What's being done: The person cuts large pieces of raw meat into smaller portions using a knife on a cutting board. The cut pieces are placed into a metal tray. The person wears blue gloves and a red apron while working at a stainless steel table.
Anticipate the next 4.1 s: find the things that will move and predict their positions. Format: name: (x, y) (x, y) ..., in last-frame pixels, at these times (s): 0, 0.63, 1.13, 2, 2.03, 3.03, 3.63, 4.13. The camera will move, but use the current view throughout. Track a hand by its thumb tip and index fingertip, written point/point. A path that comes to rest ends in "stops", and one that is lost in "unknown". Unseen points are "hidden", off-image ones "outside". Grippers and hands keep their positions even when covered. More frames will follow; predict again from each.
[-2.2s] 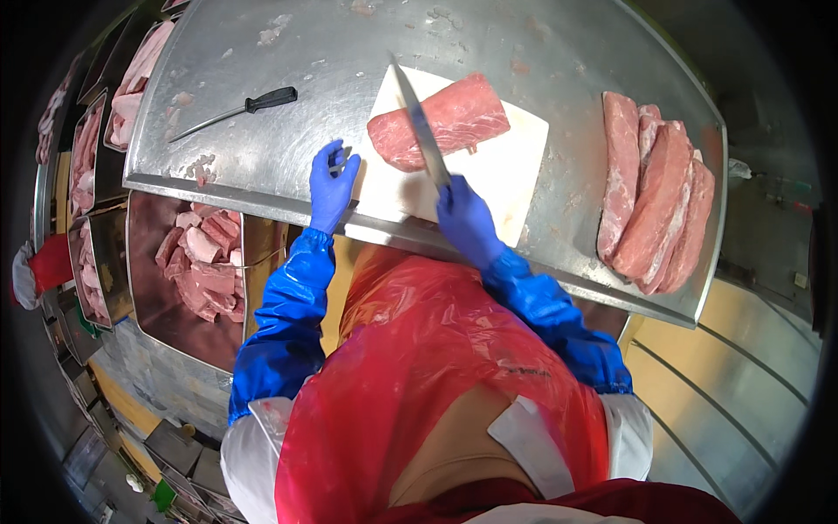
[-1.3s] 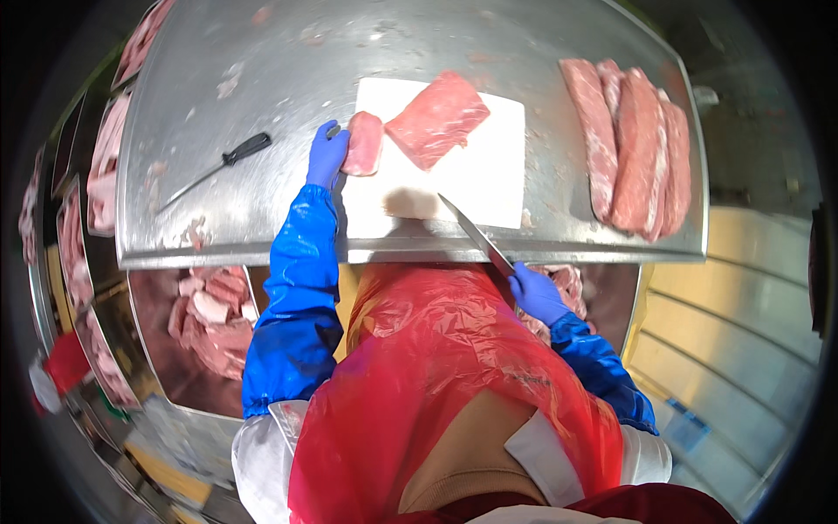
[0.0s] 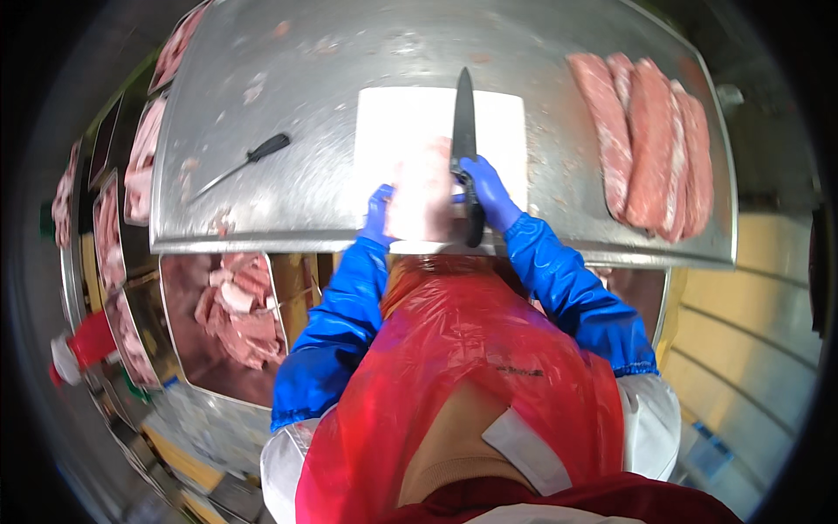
large knife with black handle: (465, 151) (596, 140) (665, 159) (514, 136) (509, 137) (441, 121) (481, 182) (565, 155)
thick pork loin: (649, 144) (649, 144) (648, 150) (455, 138) (446, 141) (426, 134) (403, 154) (385, 151)
pork loin end chunk: hidden hidden hidden hidden hidden hidden (491, 119) (528, 160)
left hand: (397, 192)/(403, 178) (260, 214)/(269, 211) (635, 146)/(632, 143) (466, 124)/(466, 114) (455, 129)/(452, 115) (409, 192)/(395, 128) (417, 176)/(392, 124) (525, 149)/(511, 135)
right hand: (462, 164)/(455, 163) (595, 164)/(602, 157) (664, 161)/(657, 162) (503, 173)/(496, 167) (502, 174)/(497, 171) (463, 158)/(464, 148) (497, 221)/(501, 209) (551, 172)/(548, 168)

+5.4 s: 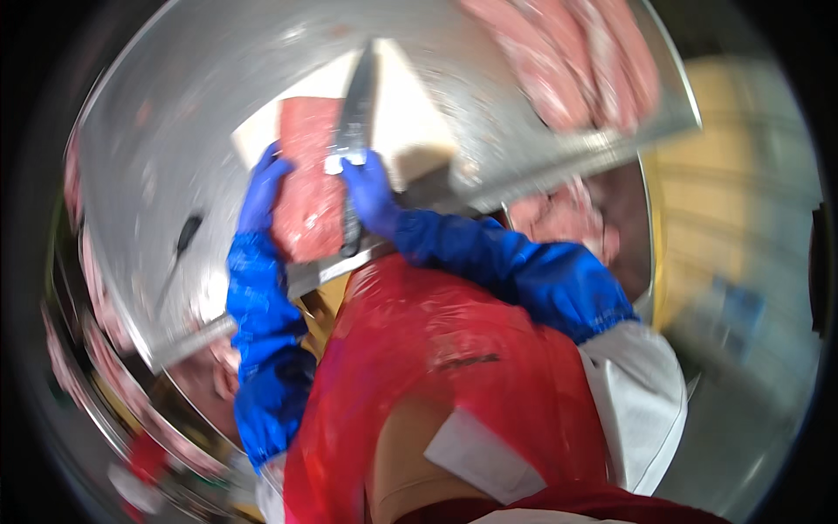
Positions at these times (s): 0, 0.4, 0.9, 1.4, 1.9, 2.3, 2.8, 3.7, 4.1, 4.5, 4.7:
large knife with black handle: (354, 138) (413, 119) (372, 140) (341, 135) (345, 121) (351, 126) (412, 198) (366, 184) (398, 163) (376, 165) (400, 148)
thick pork loin: (309, 177) (366, 124) (375, 123) (365, 124) (370, 108) (375, 112) (394, 111) stops
small pork slice: hidden hidden hidden hidden hidden hidden (314, 122) (295, 160) (314, 171) (315, 171) (318, 149)
left hand: (296, 153)/(302, 132) (339, 113)/(339, 95) (298, 175)/(276, 164) (328, 140)/(314, 135) (326, 133)/(313, 128) (324, 138)/(313, 133) (302, 109)/(282, 101) (306, 158)/(275, 124) (298, 211)/(309, 175) (316, 182)/(284, 154) (338, 166)/(329, 135)
right hand: (347, 158)/(346, 146) (398, 146)/(401, 142) (403, 194)/(408, 185) (382, 191)/(383, 174) (375, 165)/(377, 161) (378, 159)/(379, 166) (437, 240)/(444, 232) (378, 212)/(382, 216) (398, 197)/(402, 199) (378, 197)/(385, 198) (402, 186)/(406, 188)

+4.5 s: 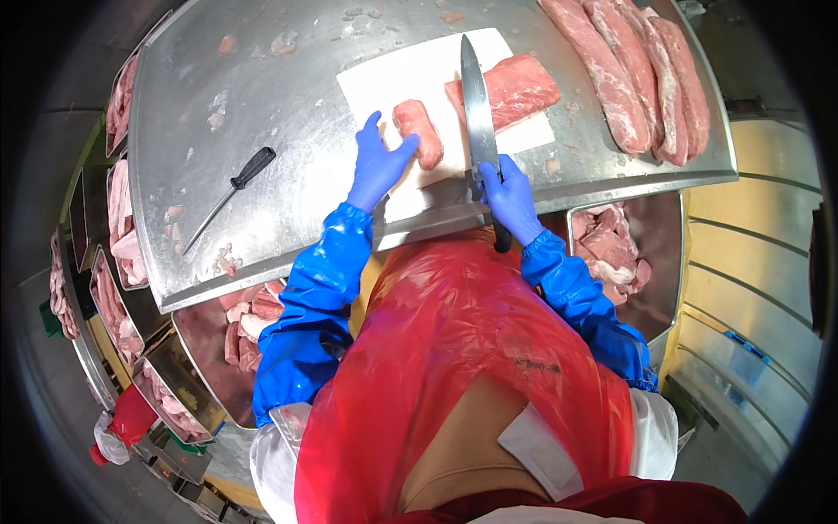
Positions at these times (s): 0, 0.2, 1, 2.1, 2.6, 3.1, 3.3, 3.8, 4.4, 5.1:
large knife with black handle: (482, 138) (507, 127) (640, 135) (437, 123) (636, 107) (599, 62) (539, 55) (468, 52) (459, 99) (554, 87)
small pork slice: (418, 134) (420, 117) hidden hidden hidden hidden hidden hidden hidden hidden
long marbled pork loin: (602, 69) (602, 69) (602, 69) (602, 69) (602, 69) (585, 66) (532, 57) (452, 107) (449, 97) (381, 106)
left hand: (420, 143)/(387, 113) (438, 136)/(432, 106) (528, 109)/(512, 57) (357, 190)/(360, 188) (577, 122)/(572, 122) (560, 67)/(560, 72) (509, 53)/(501, 49) (432, 130)/(405, 86) (432, 114)/(401, 79) (534, 104)/(515, 88)
right hand: (482, 166)/(484, 170) (505, 159)/(505, 164) (631, 155)/(625, 152) (461, 137)/(466, 136) (640, 117)/(638, 115) (600, 81)/(598, 78) (546, 86)/(542, 85) (496, 119)/(496, 108) (491, 145)/(487, 134) (554, 97)/(545, 93)

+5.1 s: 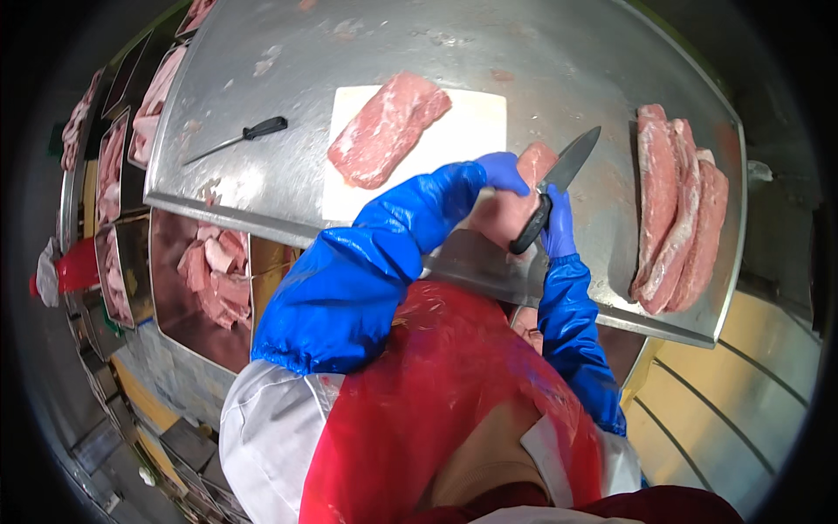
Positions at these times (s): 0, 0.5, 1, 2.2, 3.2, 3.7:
large knife with black handle: (558, 181) (422, 114) (232, 205) (698, 254) (629, 189) (443, 134)
long marbled pork loin: (388, 130) (388, 131) (225, 204) hidden hidden hidden
narrow fat-streaked pork loin: (681, 216) (681, 216) (681, 216) (681, 216) (646, 211) (476, 171)
left hand: (526, 190)/(522, 166) (382, 118)/(381, 98) (194, 211)/(190, 202) (570, 247)/(574, 243) (605, 212)/(612, 213) (368, 147)/(391, 120)
right hand: (551, 190)/(546, 183) (414, 120)/(411, 120) (215, 188)/(215, 187) (679, 253)/(680, 245) (619, 210)/(613, 198) (428, 194)/(417, 173)

